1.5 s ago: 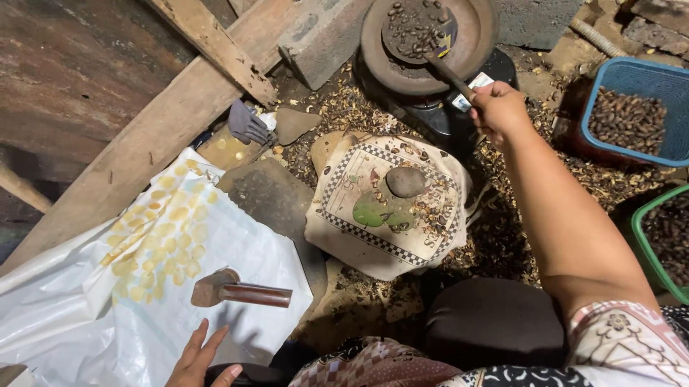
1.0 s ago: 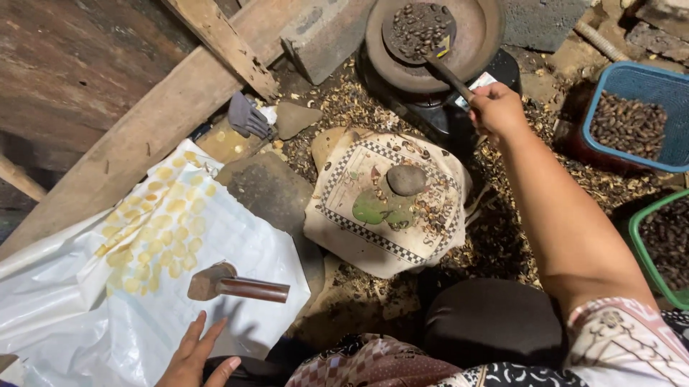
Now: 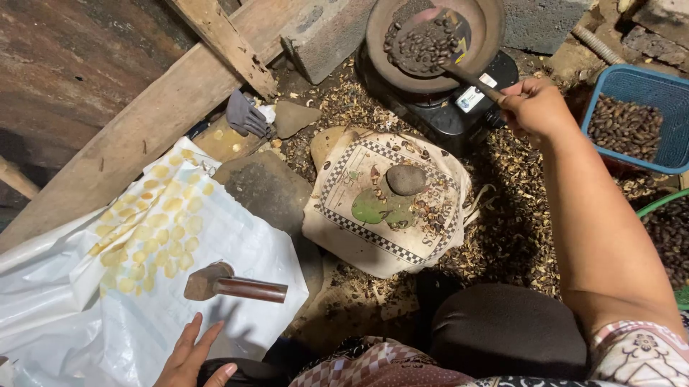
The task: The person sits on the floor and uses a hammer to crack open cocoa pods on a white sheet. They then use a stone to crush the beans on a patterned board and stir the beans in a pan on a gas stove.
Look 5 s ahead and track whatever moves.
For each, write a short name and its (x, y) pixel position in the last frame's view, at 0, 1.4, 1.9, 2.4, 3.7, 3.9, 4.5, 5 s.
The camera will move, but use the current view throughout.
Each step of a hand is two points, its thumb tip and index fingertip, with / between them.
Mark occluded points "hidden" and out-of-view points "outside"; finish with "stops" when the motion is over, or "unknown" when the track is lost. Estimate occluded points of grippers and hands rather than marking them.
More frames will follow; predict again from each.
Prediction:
wooden-handled ladle: (454, 71) (456, 72) (458, 63) (458, 63) (451, 65) (448, 66) (451, 56) (450, 65)
right hand: (503, 100)/(503, 101) (489, 100)/(488, 102) (490, 97)/(490, 98) (492, 98)/(491, 99) (496, 101)/(493, 103) (493, 101)/(492, 101) (492, 90)/(490, 93) (493, 97)/(489, 99)

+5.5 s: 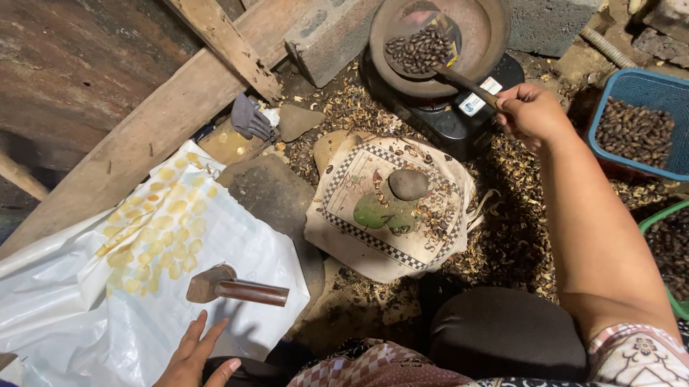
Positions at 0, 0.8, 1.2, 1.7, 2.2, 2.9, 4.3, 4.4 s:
wooden-handled ladle: (450, 74) (432, 81) stops
round grey stone: (408, 184) (408, 184) (408, 184) (384, 162) (404, 166) (407, 181) (394, 186) (384, 192)
handful of roasted beans: hidden (438, 64) (437, 65) (374, 190) (373, 189) (392, 193) (392, 194) (384, 190)
left hand: (235, 367)/(223, 327) (228, 364)/(234, 343) (273, 353)/(289, 312) (359, 180)/(371, 175) (378, 188)/(381, 188) (403, 201)/(400, 191) (399, 197)/(393, 185) (390, 195)/(388, 183)
right hand: (501, 103)/(498, 105) (422, 61)/(456, 44) (438, 66)/(437, 61) (394, 177)/(395, 163) (402, 168)/(412, 166) (425, 193)/(430, 166) (410, 192)/(408, 168) (405, 202)/(399, 180)

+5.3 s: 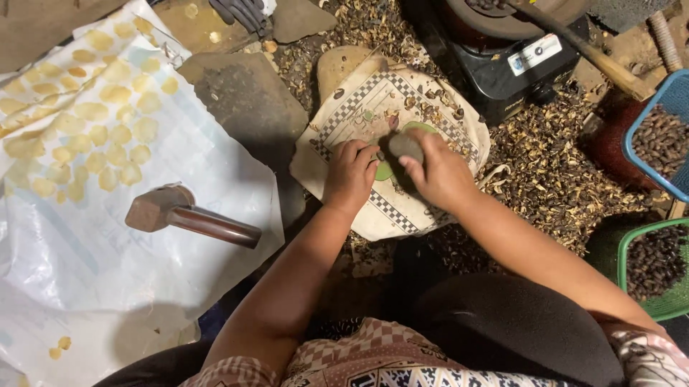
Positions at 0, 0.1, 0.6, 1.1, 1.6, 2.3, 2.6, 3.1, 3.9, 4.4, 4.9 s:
round grey stone: (406, 147) (407, 144) (424, 156) (410, 148) (395, 151) (387, 145) (406, 153) (410, 148) (388, 162) (393, 148) (371, 159)
handful of roasted beans: (375, 156) (376, 155) (382, 160) (365, 156) (371, 160) (359, 155) (360, 156) (373, 149) (362, 159) (356, 159) (355, 163)
left hand: (377, 160)/(378, 145) (379, 161)/(378, 147) (385, 161)/(382, 155) (368, 159)/(369, 145) (379, 163)/(373, 149) (364, 160)/(362, 150) (364, 158)/(361, 147) (383, 165)/(389, 147) (373, 162)/(366, 154) (355, 163)/(355, 149) (365, 165)/(356, 153)
right hand: (402, 162)/(405, 132) (403, 155)/(408, 128) (424, 167)/(430, 141) (408, 157)/(415, 131) (398, 163)/(402, 134) (388, 161)/(390, 137) (407, 159)/(411, 135) (415, 161)/(423, 139) (395, 172)/(395, 143) (395, 157)/(403, 134) (381, 173)/(381, 144)

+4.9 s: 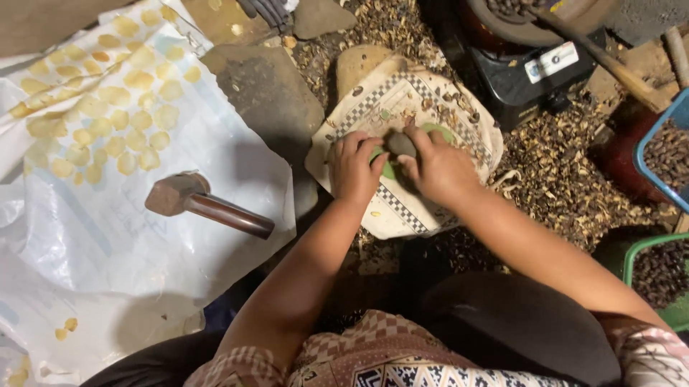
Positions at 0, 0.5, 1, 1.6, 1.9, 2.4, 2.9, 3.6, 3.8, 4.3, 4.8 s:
round grey stone: (402, 145) (397, 133) (381, 144) (381, 135) (382, 135) (450, 124) (464, 131) stops
handful of pale shelled kernels: hidden hidden hidden hidden hidden (412, 167) (412, 167) (414, 152) (408, 153) (411, 186) (281, 206)
left hand: (387, 155)/(380, 142) (378, 153)/(375, 135) (371, 163)/(363, 131) (392, 168)/(364, 131) (392, 169)/(365, 131) (392, 219)/(395, 211) (397, 159)/(395, 166) (402, 141)/(402, 139) (395, 146)/(395, 146) (401, 159)/(412, 164) (97, 149)/(135, 131)
right hand: (405, 163)/(406, 134) (402, 150)/(409, 129) (384, 160)/(386, 134) (388, 148)/(378, 126) (393, 151)/(377, 133) (452, 157)/(453, 144) (440, 176)/(441, 169) (422, 167)/(425, 159) (417, 167)/(417, 161) (418, 192)/(412, 174) (285, 225)/(275, 202)

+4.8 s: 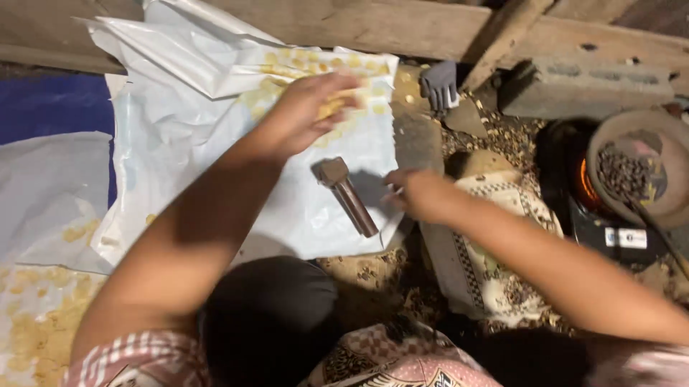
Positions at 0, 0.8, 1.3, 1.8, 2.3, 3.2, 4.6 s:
iron hammer: (341, 187) (404, 96) (375, 109) (373, 113) (371, 90) (352, 116) (345, 146)
left hand: (344, 84)/(358, 88) (352, 128)/(349, 128) (340, 162)/(338, 147) (328, 152)/(326, 146) (330, 141)/(328, 140) (317, 147)/(315, 139) (296, 155)/(296, 148)
right hand: (391, 202)/(388, 185) (393, 109)/(402, 114) (371, 117)/(388, 122) (365, 127)/(386, 128) (359, 111)/(377, 110) (347, 134)/(370, 131) (342, 152)/(363, 153)

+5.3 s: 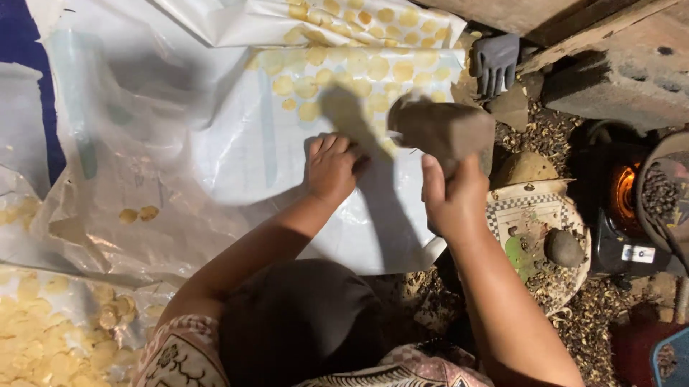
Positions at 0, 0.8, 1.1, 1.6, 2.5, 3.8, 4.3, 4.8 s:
iron hammer: (447, 138) (387, 164) (389, 170) (389, 162) (376, 152) (343, 147) (331, 132) (332, 116)
left hand: (369, 161)/(359, 159) (333, 157)/(331, 149) (333, 162)/(333, 157) (338, 157)/(341, 141) (309, 173)/(312, 167) (297, 162)/(304, 152) (294, 150)/(285, 120) (279, 151)/(275, 129)
right hand: (418, 165)/(435, 166) (377, 177)/(399, 176) (381, 180)/(403, 179) (386, 177)/(395, 174) (367, 172)/(389, 167) (336, 166)/(358, 162) (336, 155)/(346, 141) (322, 141)/(350, 133)

